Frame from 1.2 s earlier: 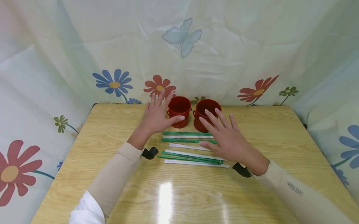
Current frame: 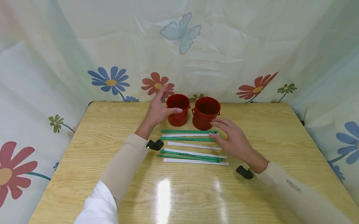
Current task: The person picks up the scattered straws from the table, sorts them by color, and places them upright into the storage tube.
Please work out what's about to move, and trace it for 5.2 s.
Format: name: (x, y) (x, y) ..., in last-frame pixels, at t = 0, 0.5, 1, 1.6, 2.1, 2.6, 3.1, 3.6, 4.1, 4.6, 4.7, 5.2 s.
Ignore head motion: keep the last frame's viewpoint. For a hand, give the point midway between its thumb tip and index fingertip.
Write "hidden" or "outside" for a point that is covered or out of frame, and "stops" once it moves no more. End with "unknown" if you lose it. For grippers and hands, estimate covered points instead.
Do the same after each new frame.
green wrapped straw: (188, 132) (188, 132) (188, 131) (188, 133) (189, 135) (189, 138) (194, 124) (197, 95) (194, 81) (188, 72) (187, 71) (183, 68)
right hand: (218, 129) (220, 128) (217, 130) (217, 133) (220, 140) (221, 142) (220, 136) (208, 122) (202, 110) (195, 101) (194, 100) (188, 96)

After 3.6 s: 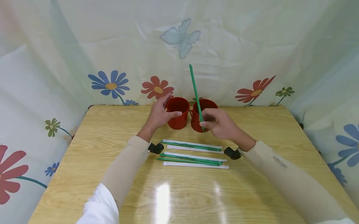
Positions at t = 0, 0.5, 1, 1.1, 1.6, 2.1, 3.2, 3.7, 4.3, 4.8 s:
green wrapped straw: (197, 97) (194, 83) (188, 75) (187, 74) (183, 71) (177, 73) (189, 93) stops
right hand: (208, 124) (202, 112) (195, 104) (194, 103) (188, 98) (184, 99) (191, 106) (208, 128) (210, 147) unknown

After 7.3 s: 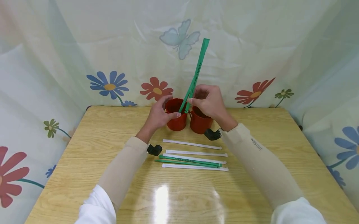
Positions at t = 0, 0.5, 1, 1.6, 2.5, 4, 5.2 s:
green wrapped straw: (197, 75) (194, 79) (192, 91) (193, 97) stops
green wrapped straw: (187, 164) (187, 164) (187, 164) (187, 164) (187, 164) (188, 161) (203, 111)

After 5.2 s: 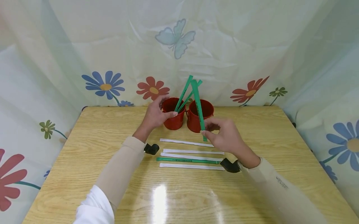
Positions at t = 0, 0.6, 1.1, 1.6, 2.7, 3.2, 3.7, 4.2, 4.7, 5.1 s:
green wrapped straw: (199, 110) (201, 82) (195, 73) (190, 79) (186, 95) stops
green wrapped straw: (188, 161) (188, 161) (188, 161) (188, 161) (188, 161) (188, 161) (188, 161) (186, 159) (186, 162) (186, 152)
right hand: (209, 132) (201, 107) (193, 97) (189, 99) (204, 107) (207, 131) (207, 161) (208, 163) (210, 164) (212, 157)

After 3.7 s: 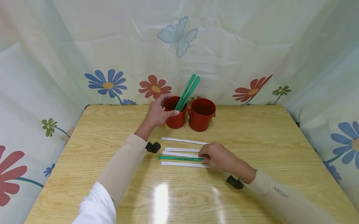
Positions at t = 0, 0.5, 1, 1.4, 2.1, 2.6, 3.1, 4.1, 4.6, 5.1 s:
green wrapped straw: (188, 159) (188, 158) (188, 161) (188, 151) (201, 118) (202, 90) (201, 76) (190, 83) (192, 97) (192, 97)
right hand: (209, 160) (210, 162) (212, 163) (214, 156) (212, 133) (206, 112) (199, 97) (191, 100) (202, 112) (211, 141)

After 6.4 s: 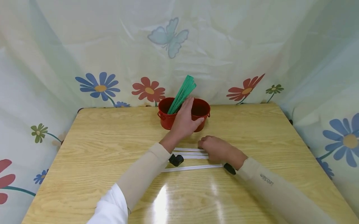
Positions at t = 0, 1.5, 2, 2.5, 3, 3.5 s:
white wrapped straw: (190, 149) (223, 98) (220, 77) (212, 78) (206, 81) (194, 94)
right hand: (213, 152) (225, 123) (217, 103) (210, 101) (208, 104) (215, 105)

